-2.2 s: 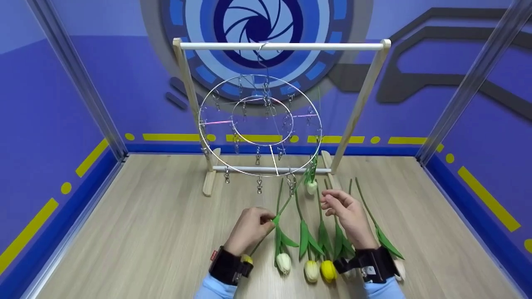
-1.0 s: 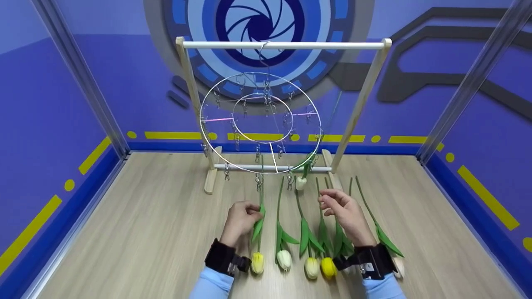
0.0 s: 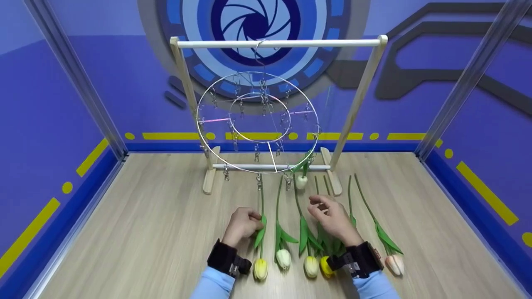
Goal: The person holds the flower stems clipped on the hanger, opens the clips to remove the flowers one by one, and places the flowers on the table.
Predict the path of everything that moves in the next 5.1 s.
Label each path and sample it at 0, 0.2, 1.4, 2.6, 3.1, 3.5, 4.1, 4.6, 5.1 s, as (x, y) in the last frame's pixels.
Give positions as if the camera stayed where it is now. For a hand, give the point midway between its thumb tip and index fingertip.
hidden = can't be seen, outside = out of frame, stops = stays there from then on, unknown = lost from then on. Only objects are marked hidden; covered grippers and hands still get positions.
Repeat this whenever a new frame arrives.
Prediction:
pale yellow tulip: (263, 227) (264, 227) (274, 228) (282, 237) stops
white tulip: (310, 154) (310, 154) (310, 154) (310, 154) (310, 154) (310, 154) (310, 154) (313, 160) (305, 171)
left hand: (265, 224) (265, 226) (271, 236) (276, 216) (283, 200) (286, 202) (284, 201) (291, 206) (293, 206)
right hand: (312, 205) (309, 208) (306, 211) (322, 194) (330, 161) (327, 138) (320, 135) (318, 148) (313, 159)

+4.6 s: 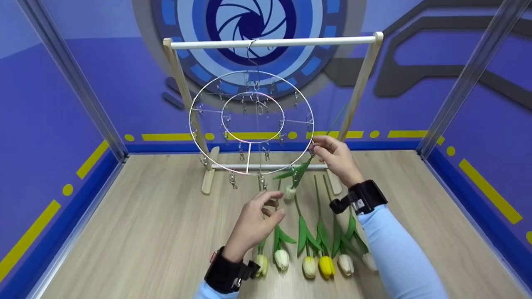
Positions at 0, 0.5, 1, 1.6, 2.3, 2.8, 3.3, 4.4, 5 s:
white tulip: (310, 160) (302, 171) (292, 185) (279, 190) (280, 194) (282, 193) (277, 191) stops
round metal clip hanger: (253, 120) (256, 120) (260, 122) (264, 122) (264, 124) (261, 123) (265, 119) stops
right hand: (316, 147) (310, 159) (300, 167) (294, 179) (285, 176) (288, 180) stops

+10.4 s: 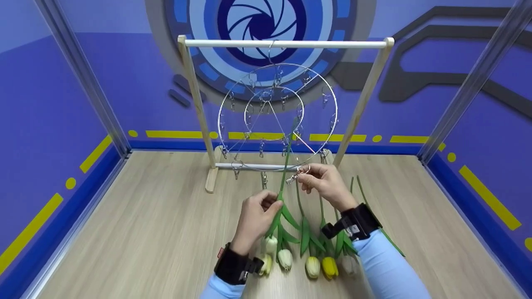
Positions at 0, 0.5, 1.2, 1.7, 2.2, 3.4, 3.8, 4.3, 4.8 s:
white tulip: (281, 193) (279, 193) (276, 193) (272, 195) (266, 199) (260, 209) (255, 207) (252, 203) (246, 206)
left hand: (285, 204) (282, 203) (280, 201) (276, 202) (271, 204) (263, 214) (260, 212) (256, 208) (250, 207)
right hand: (300, 179) (301, 178) (309, 170) (313, 171) (321, 177) (336, 197) (334, 198) (327, 200) (319, 203)

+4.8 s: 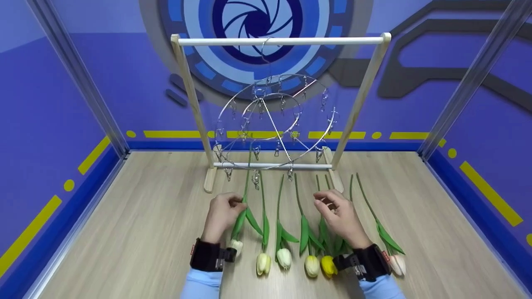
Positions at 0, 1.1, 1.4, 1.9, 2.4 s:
white tulip: (244, 205) (237, 217) stops
left hand: (248, 206) (239, 220) (239, 222) (241, 225) (244, 226)
right hand: (318, 201) (316, 204) (312, 205) (310, 208) (307, 208)

